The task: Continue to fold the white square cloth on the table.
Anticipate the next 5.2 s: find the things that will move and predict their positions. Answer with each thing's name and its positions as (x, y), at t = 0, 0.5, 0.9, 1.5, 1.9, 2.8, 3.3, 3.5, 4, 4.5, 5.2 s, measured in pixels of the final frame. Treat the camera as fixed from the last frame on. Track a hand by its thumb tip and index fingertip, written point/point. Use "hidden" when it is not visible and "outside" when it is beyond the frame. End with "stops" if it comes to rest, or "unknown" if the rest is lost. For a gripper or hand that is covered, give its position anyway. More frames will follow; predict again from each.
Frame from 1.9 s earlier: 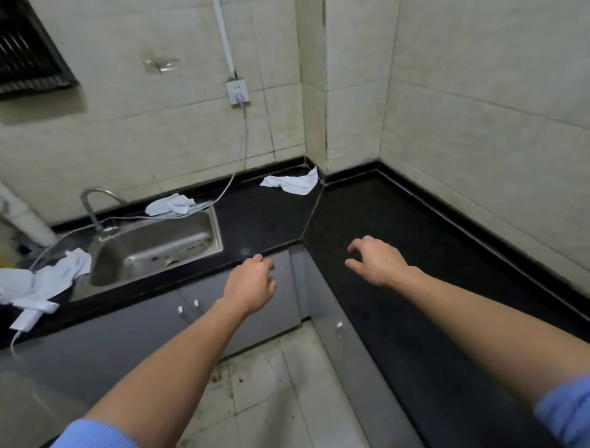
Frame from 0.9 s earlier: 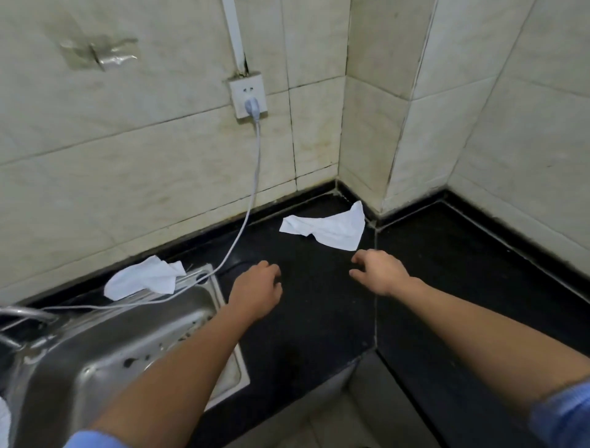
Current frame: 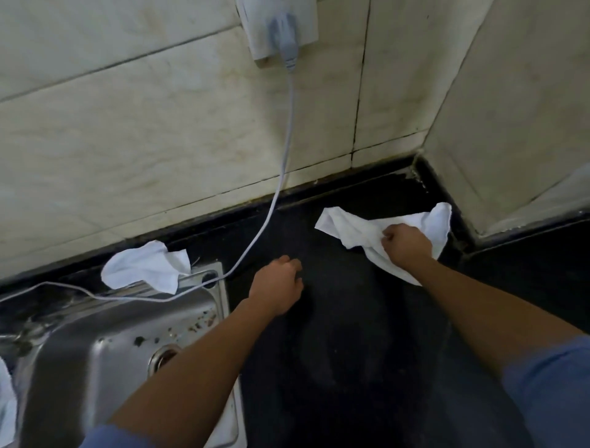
white square cloth: (367, 238) (352, 303) (356, 366) (374, 362) (394, 356) (391, 332) (381, 334) (369, 354) (369, 353) (370, 351) (359, 346)
left hand: (300, 275)/(299, 267) (295, 306)/(296, 300) (323, 343)/(323, 329) (337, 345)/(330, 345) (347, 345)/(342, 338) (354, 307)/(345, 302) (334, 348)/(333, 347) (318, 387)/(315, 387) (341, 299)/(341, 289) (339, 295)/(339, 286) (310, 364)/(308, 368)
right hand: (388, 238)/(386, 236) (375, 317)/(375, 318) (376, 375)/(383, 381) (419, 347)/(420, 349) (446, 329)/(446, 329) (441, 324)/(447, 324) (406, 394)/(400, 386) (396, 412)/(395, 404) (410, 353)/(405, 326) (414, 347)/(406, 322) (380, 416)/(387, 397)

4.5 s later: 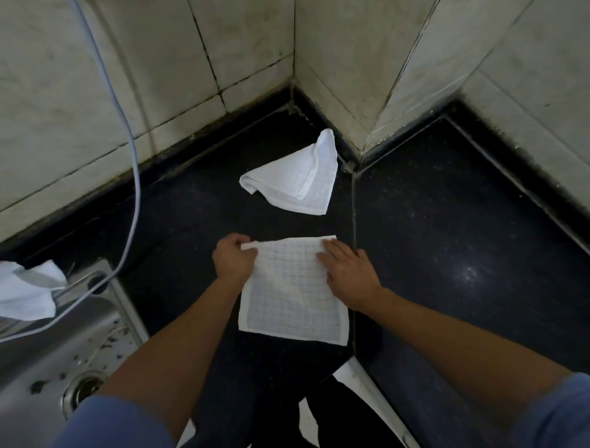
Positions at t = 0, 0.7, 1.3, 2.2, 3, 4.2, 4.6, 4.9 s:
white square cloth: (293, 290) (282, 290) (280, 298) (277, 314) (278, 290) stops
left hand: (250, 249)/(248, 240) (238, 325)/(238, 329) (242, 372)/(240, 370) (231, 365)/(240, 355) (217, 273)/(225, 271) (229, 310)/(235, 295) (231, 311)/(237, 284) (231, 309)/(237, 282)
right hand: (330, 271)/(319, 251) (315, 342)/(317, 324) (339, 367)/(337, 360) (332, 344)/(330, 342) (316, 258)/(321, 254) (324, 285)/(330, 279) (318, 289)/(327, 283) (314, 284)/(322, 284)

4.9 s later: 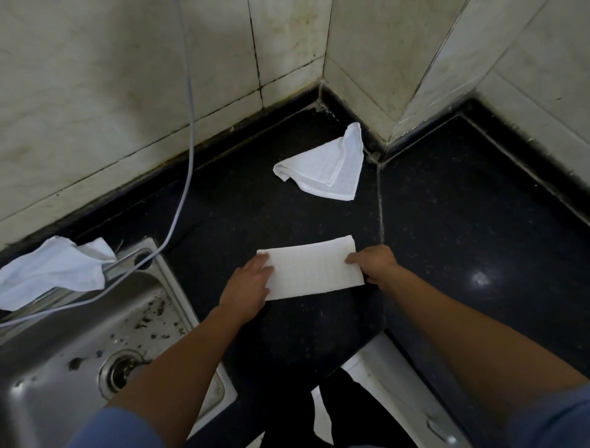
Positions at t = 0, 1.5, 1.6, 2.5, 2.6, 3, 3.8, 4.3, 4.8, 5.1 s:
white square cloth: (310, 268) (279, 271) (280, 271) (281, 276) (281, 276) (310, 262) outside hidden hidden hidden
left hand: (269, 284)/(273, 260) (264, 282)/(264, 254) (265, 283)/(265, 254) (220, 324)/(216, 308) (216, 318)/(214, 305) (227, 263)/(226, 247) outside outside unknown
right hand: (346, 261)/(353, 262) (293, 270)/(290, 255) (296, 289)/(296, 284) (275, 266)/(278, 256) (275, 267)/(277, 259) (290, 245)/(309, 244) outside unknown

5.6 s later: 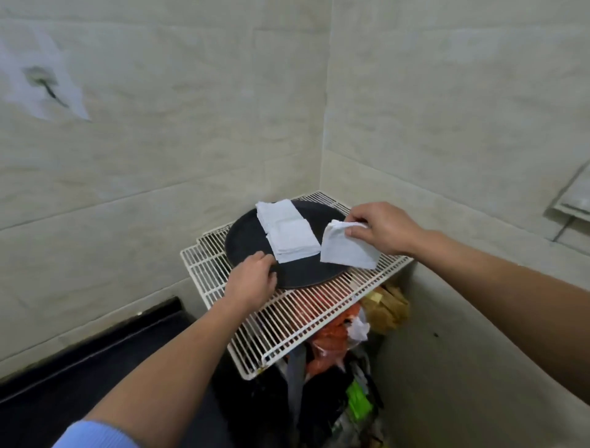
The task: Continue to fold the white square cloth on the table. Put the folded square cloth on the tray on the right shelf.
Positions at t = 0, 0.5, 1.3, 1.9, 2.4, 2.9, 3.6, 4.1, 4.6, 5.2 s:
white square cloth: (348, 246) (306, 192) (279, 203) (279, 208) (285, 207) hidden hidden hidden hidden hidden
left hand: (276, 271)/(276, 263) (261, 240)/(256, 233) (261, 243)/(255, 240) (260, 244)/(255, 240) (159, 318)/(150, 318) outside unknown
right hand: (344, 227)/(345, 225) (302, 181)/(302, 181) (270, 196)/(269, 196) (263, 217)/(259, 204) (190, 237)/(187, 236) outside unknown

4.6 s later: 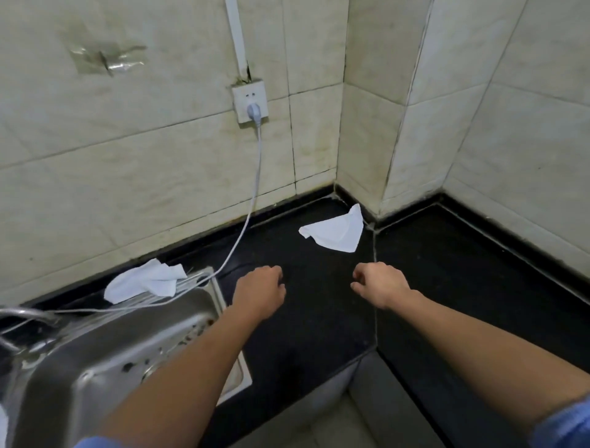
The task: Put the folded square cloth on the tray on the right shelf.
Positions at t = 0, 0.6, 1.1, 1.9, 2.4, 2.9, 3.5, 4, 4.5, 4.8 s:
white square cloth: (336, 230) (336, 230) (337, 234) (345, 297) (330, 291) (332, 292) (328, 296) (328, 295) (333, 303) (334, 295)
left hand: (284, 281)/(279, 278) (302, 244)/(300, 245) (310, 243)/(314, 242) (318, 299)/(317, 302) (296, 276)/(295, 277) (304, 309)/(294, 298) (288, 315)/(288, 305) (308, 327)/(305, 323) (300, 325)/(302, 326) (296, 281)/(298, 281)
right hand: (350, 282)/(354, 277) (349, 250)/(349, 248) (349, 253)/(344, 252) (371, 320)/(362, 319) (361, 309)/(356, 304) (354, 293)/(349, 282) (364, 337)/(362, 330) (365, 343)/(365, 334) (375, 336)/(375, 333) (370, 287)/(372, 286)

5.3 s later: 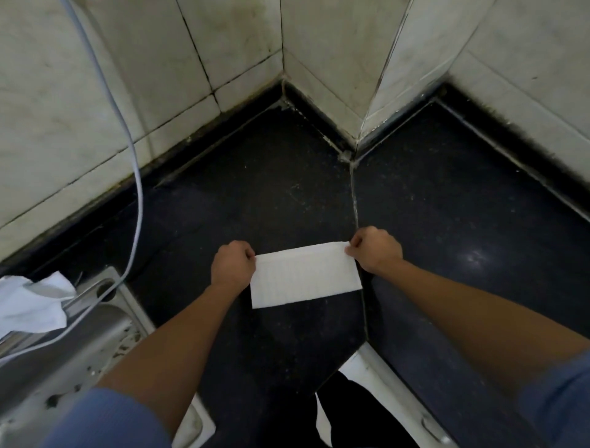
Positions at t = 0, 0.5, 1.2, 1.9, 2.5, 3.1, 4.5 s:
white square cloth: (305, 274) (302, 273) (303, 276) (274, 280) (270, 281) (274, 279) (331, 272)
left hand: (249, 257)/(253, 258) (261, 313)/(264, 313) (257, 294)/(262, 267) (221, 300)/(223, 280) (204, 312)/(207, 295) (255, 295)/(253, 261) (249, 280)/(254, 256)
right hand: (348, 245)/(352, 246) (337, 283)/(338, 286) (345, 264)/(354, 256) (279, 264)/(287, 263) (244, 280)/(255, 282) (307, 305)/(305, 291) (323, 259)/(330, 250)

